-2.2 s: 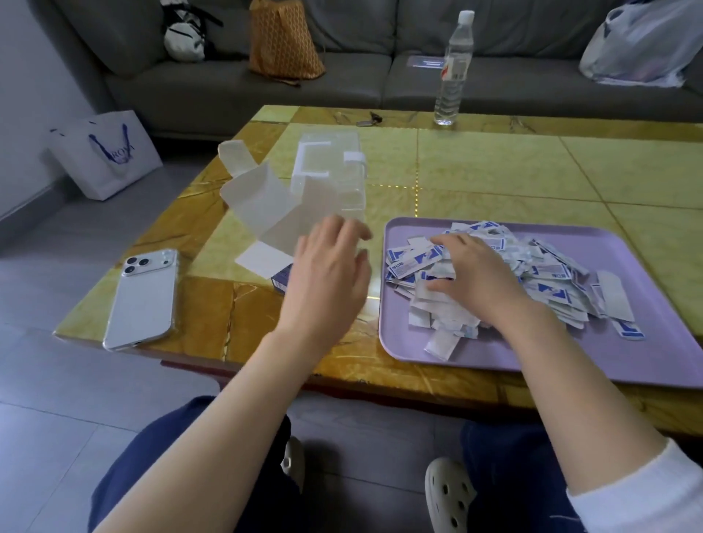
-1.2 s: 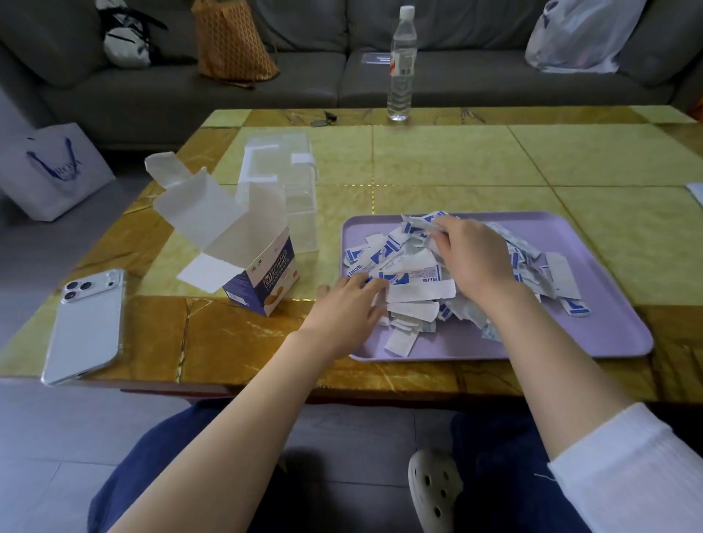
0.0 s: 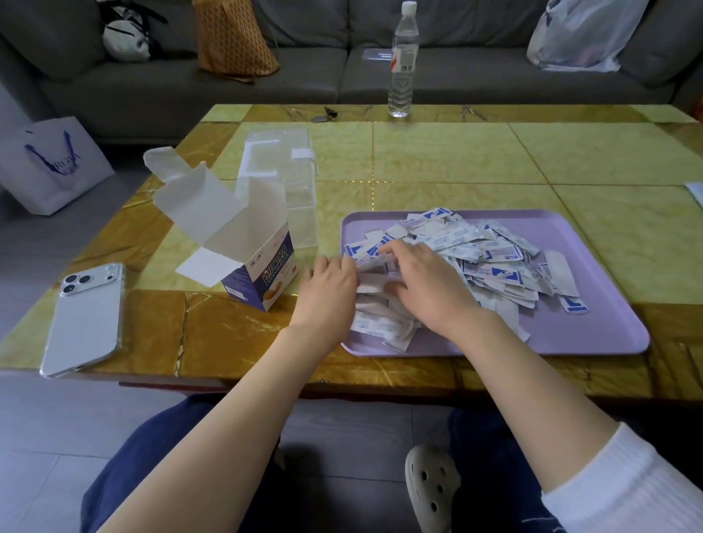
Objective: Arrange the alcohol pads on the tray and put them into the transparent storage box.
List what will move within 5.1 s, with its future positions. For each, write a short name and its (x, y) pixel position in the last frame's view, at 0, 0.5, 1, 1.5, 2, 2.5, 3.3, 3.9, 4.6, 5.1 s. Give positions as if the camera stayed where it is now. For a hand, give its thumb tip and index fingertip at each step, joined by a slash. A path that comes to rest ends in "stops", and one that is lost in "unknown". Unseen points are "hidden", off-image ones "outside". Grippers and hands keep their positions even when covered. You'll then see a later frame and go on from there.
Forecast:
blue and white cardboard box: (252, 255) (252, 255) (252, 255) (252, 255) (252, 255) (225, 237) (30, 302) stops
transparent storage box: (280, 182) (280, 182) (280, 182) (280, 182) (280, 182) (280, 182) (277, 187) (274, 193) (273, 214) (271, 213)
small stack of alcohol pads: (373, 275) (374, 285) (373, 276) (371, 284) (365, 283) (321, 255) (345, 192) (324, 171) (314, 191) (293, 152)
left hand: (345, 276)/(348, 268) (354, 288)/(360, 272) (346, 290)/(359, 272) (345, 285)/(355, 276) (342, 285)/(351, 278) (247, 281)/(243, 260) (265, 208)/(270, 173) (295, 209)/(283, 177) (279, 241)/(271, 220) (287, 254)/(271, 206)
right hand: (387, 277)/(381, 246) (377, 292)/(363, 278) (399, 290)/(383, 274) (394, 280)/(376, 270) (372, 283)/(372, 277) (334, 257)/(337, 260) (345, 202)/(339, 207) (315, 180)/(311, 184) (304, 194)/(303, 199) (280, 158)/(279, 165)

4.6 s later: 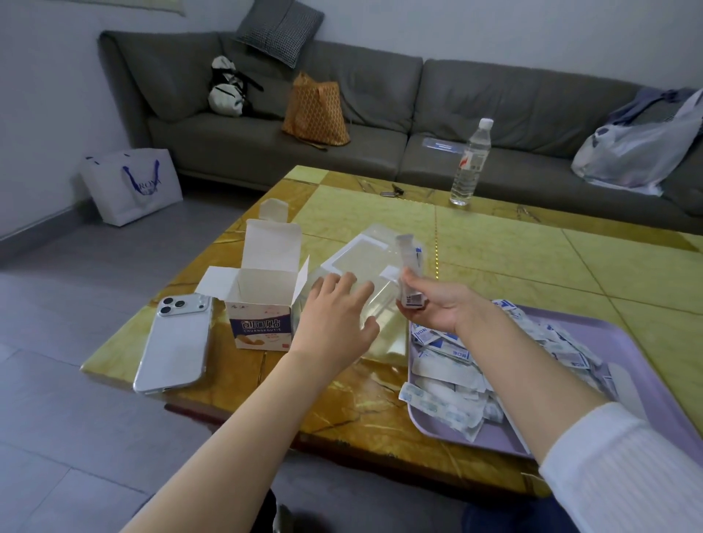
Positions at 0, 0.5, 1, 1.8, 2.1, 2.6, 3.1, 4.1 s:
transparent storage box: (362, 280) (359, 279) (358, 287) (357, 295) (349, 303) (342, 306) stops
small stack of alcohol pads: (410, 270) (399, 235) (399, 257) (366, 287) (360, 287) (333, 322) (330, 355) (324, 358)
left hand: (376, 310)/(368, 289) (380, 322)/(372, 277) (351, 270)/(344, 222) (325, 324)/(331, 295) (318, 312)/(318, 306) (304, 317)/(283, 287) stops
right hand: (399, 271)/(399, 275) (386, 238)/(385, 244) (387, 255)/(380, 266) (370, 293)/(367, 304) (366, 291)/(365, 301) (340, 322)/(340, 324) (319, 341)/(324, 346) (317, 320)/(314, 330)

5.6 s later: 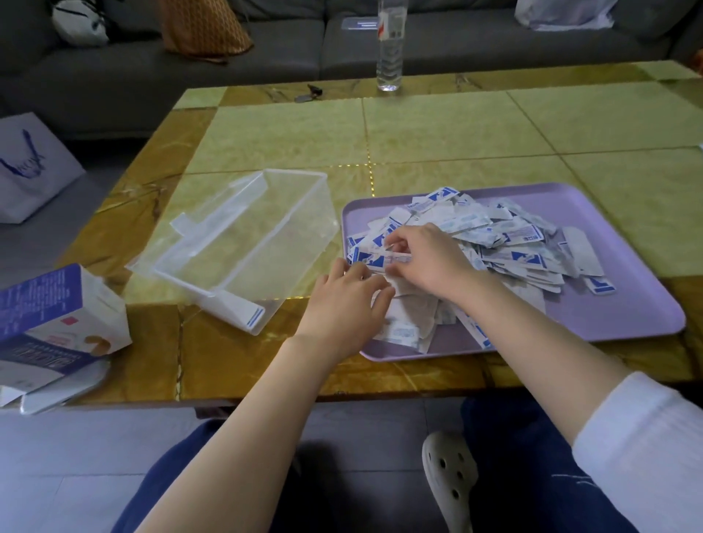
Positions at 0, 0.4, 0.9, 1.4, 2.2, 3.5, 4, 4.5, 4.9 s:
small stack of alcohol pads: (384, 259) (377, 261) (374, 260) (379, 266) (375, 285) (369, 278) (371, 260) (393, 285) (389, 298)
left hand: (389, 282)/(387, 280) (390, 286)/(391, 276) (389, 297)/(391, 283) (374, 254)/(348, 227) (353, 280)/(350, 272) (359, 289)/(352, 283) (352, 277)/(358, 278) (377, 289)/(374, 289) (375, 303)/(377, 287)
right hand: (386, 262)/(383, 242) (386, 269)/(384, 249) (375, 272)/(385, 261) (390, 278)/(382, 271) (385, 290)/(375, 239) (392, 285)/(365, 265) (382, 256)/(363, 243) (405, 285)/(394, 286) (409, 301)/(386, 286)

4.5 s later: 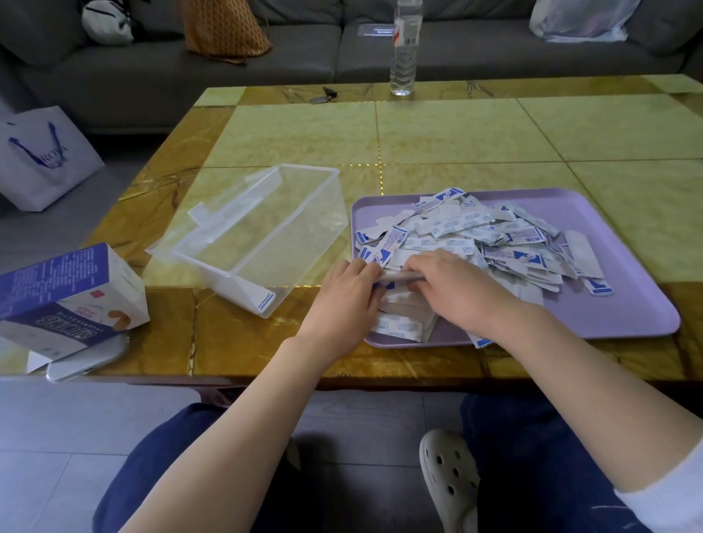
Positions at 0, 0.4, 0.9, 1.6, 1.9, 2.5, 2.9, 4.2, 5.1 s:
transparent storage box: (264, 235) (264, 235) (264, 235) (255, 240) (246, 246) (262, 236) stops
small stack of alcohol pads: (398, 277) (393, 290) (365, 259) (278, 203) (243, 224) (260, 290) (248, 292) (241, 287) (241, 287)
left hand: (382, 280)/(379, 280) (380, 293)/(382, 278) (332, 282)/(353, 261) (218, 254)/(194, 231) (225, 263)/(190, 238) (227, 261)/(187, 231) (223, 258)/(189, 228) (381, 261)/(373, 231) (387, 250)/(385, 254)
right hand: (409, 277)/(399, 278) (412, 293)/(390, 278) (379, 268)/(368, 256) (293, 203)/(291, 206) (253, 226)/(263, 232) (262, 273)/(267, 279) (249, 260)/(241, 276) (394, 275)/(400, 227) (416, 244)/(406, 249)

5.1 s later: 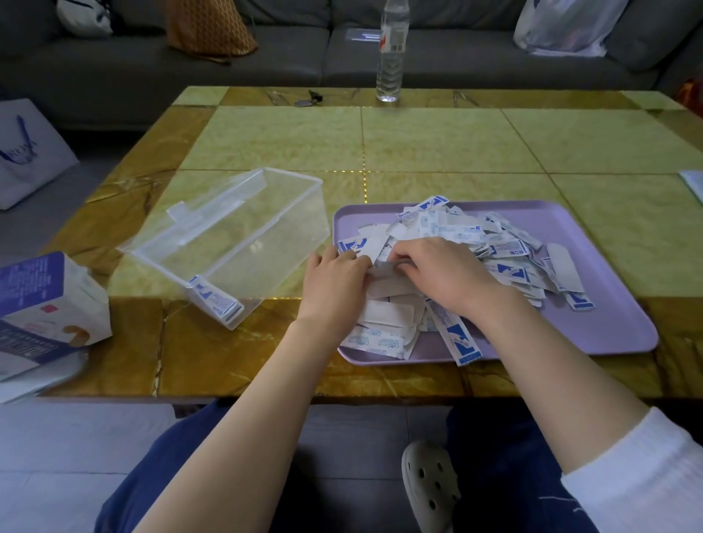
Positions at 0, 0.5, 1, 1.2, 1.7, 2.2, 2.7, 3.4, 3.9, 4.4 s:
small stack of alcohol pads: (381, 270) (377, 298) (392, 279) (368, 319) (374, 315) (377, 292) (379, 288) (385, 289) (372, 291) (379, 296)
left hand: (369, 262)/(367, 266) (358, 294)/(371, 287) (358, 301)/(362, 275) (363, 324)/(365, 266) (362, 313)/(357, 306) (365, 299)/(358, 285) (353, 296)/(351, 287) (380, 287)/(372, 288) (361, 304)/(363, 286) (349, 296)/(351, 286)
right hand: (399, 257)/(388, 262) (393, 293)/(388, 292) (396, 278)/(387, 271) (370, 326)/(365, 306) (377, 331)/(388, 320) (412, 292)/(396, 293) (405, 271)/(400, 273) (392, 287)/(392, 284) (390, 319)/(367, 264) (406, 291)/(385, 280)

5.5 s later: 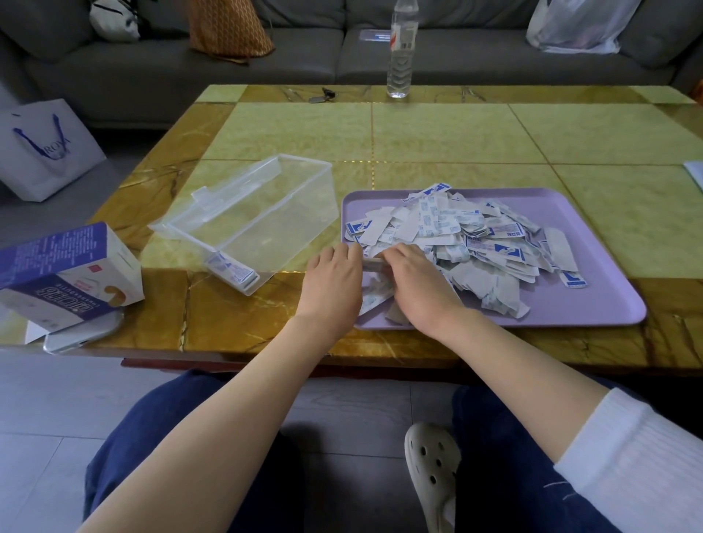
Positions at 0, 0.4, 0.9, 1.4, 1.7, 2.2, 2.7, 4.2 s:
transparent storage box: (259, 220) (259, 220) (259, 220) (259, 220) (244, 223) (244, 221) (254, 220) (258, 220)
small stack of alcohol pads: (373, 264) (362, 262) (333, 252) (270, 237) (245, 182) (241, 229) (251, 268) (249, 260)
left hand: (343, 271)/(355, 255) (335, 271)/(345, 259) (316, 254)/(324, 247) (254, 224)/(254, 222) (202, 228)/(181, 203) (208, 238)/(175, 212) (208, 235)/(173, 210) (389, 300)/(362, 276)
right hand: (398, 268)/(377, 259) (390, 269)/(368, 259) (354, 256)/(335, 238) (301, 237)/(300, 228) (277, 185)/(273, 174) (265, 227)/(271, 224) (251, 250)/(262, 252) (404, 253)/(441, 247)

